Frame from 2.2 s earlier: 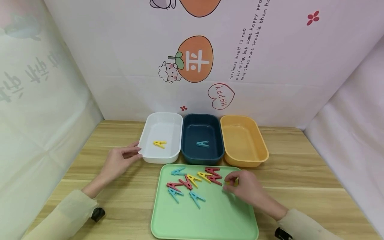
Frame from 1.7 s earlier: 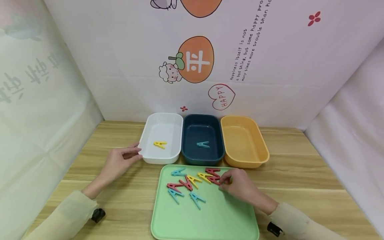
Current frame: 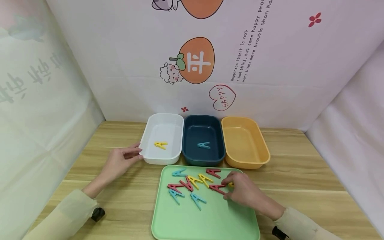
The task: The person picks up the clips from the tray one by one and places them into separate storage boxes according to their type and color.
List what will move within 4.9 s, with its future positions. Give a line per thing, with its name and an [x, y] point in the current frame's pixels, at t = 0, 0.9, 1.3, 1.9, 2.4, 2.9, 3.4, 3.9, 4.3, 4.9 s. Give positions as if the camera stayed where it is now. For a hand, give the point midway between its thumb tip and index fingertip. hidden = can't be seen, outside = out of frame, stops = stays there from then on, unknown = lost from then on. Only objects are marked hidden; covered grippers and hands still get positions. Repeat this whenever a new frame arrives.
red clothespin: [216, 188] [216, 188] [217, 187] [218, 186] [222, 185] [229, 175] [240, 156] [246, 141] [245, 134] [238, 133]
right hand: [226, 192] [225, 191] [225, 186] [226, 187] [230, 184] [237, 176] [249, 157] [257, 141] [254, 135] [246, 134]

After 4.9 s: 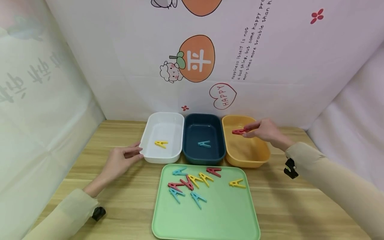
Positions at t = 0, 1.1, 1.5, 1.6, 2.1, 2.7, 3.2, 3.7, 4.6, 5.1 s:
red clothespin: [239, 132] [238, 143] stops
yellow clothespin: [236, 183] [236, 183] [236, 183] [236, 183] [236, 183] [236, 183] [236, 184] [236, 184] [228, 188] [225, 188]
right hand: [247, 133] [246, 137] [247, 137] [247, 138] [249, 152] [245, 174] [243, 186] [242, 187] [234, 189] [231, 190]

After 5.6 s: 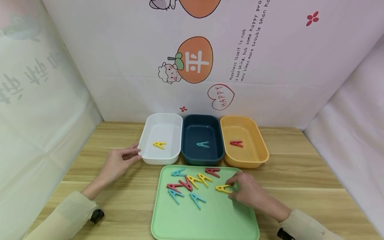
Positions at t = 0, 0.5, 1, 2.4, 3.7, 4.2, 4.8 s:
yellow clothespin: [223, 189] [223, 188] [224, 189] [227, 187] [231, 175] [233, 167] [229, 161]
right hand: [231, 192] [232, 192] [233, 192] [235, 187] [241, 177] [242, 168] [238, 161]

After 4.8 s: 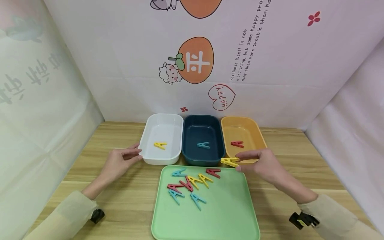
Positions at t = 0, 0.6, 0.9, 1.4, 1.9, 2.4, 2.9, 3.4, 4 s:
yellow clothespin: [229, 161] [225, 152] [220, 145] [207, 135] [191, 133] [177, 130] [167, 130] [162, 132] [159, 136]
right hand: [239, 162] [234, 152] [230, 145] [217, 135] [200, 133] [186, 130] [174, 130] [169, 130] [165, 135]

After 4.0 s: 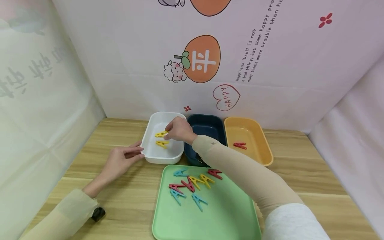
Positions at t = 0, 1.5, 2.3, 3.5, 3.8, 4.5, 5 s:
right hand: [168, 135] [175, 129] [206, 163] [224, 177] stops

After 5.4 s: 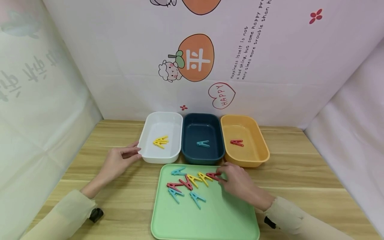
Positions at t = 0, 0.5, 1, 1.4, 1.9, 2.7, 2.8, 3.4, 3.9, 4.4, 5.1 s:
red clothespin: [212, 176] [214, 177] [215, 179] [217, 181] [221, 180] [222, 181] [223, 182] [227, 181] [236, 167] [245, 146] [241, 138]
right hand: [221, 179] [222, 180] [224, 183] [225, 185] [229, 181] [230, 182] [231, 182] [235, 181] [244, 167] [254, 146] [250, 138]

